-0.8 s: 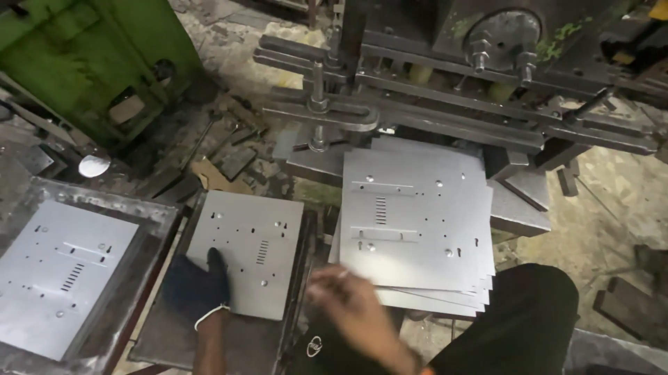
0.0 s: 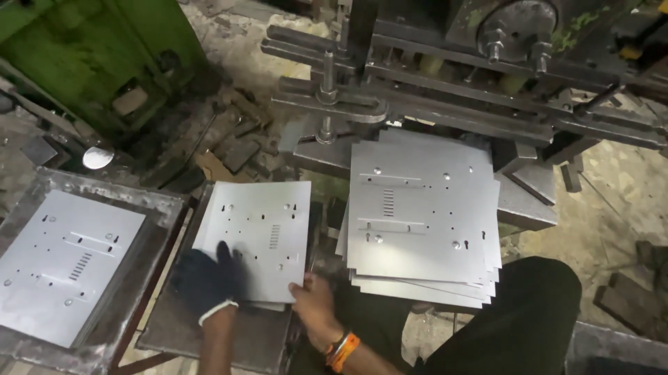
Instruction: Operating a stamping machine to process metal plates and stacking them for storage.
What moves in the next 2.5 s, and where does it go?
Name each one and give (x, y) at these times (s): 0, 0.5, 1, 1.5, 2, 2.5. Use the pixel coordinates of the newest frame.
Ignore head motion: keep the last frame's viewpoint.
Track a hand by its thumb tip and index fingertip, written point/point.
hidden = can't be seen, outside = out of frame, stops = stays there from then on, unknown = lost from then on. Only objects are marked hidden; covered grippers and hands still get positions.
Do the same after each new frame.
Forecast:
punched metal plate: (255, 241) (251, 246) (258, 238) (241, 249) (235, 226) (230, 222)
left hand: (222, 243)/(185, 251) (197, 233)/(188, 260) (203, 210)/(190, 236) (202, 181)/(185, 168) (246, 180)/(203, 159) (216, 162)/(194, 162)
right hand: (290, 284)/(292, 277) (273, 283)/(276, 267) (291, 290)/(308, 291) (297, 304)/(297, 299) (302, 306)/(302, 298) (304, 299)/(307, 285)

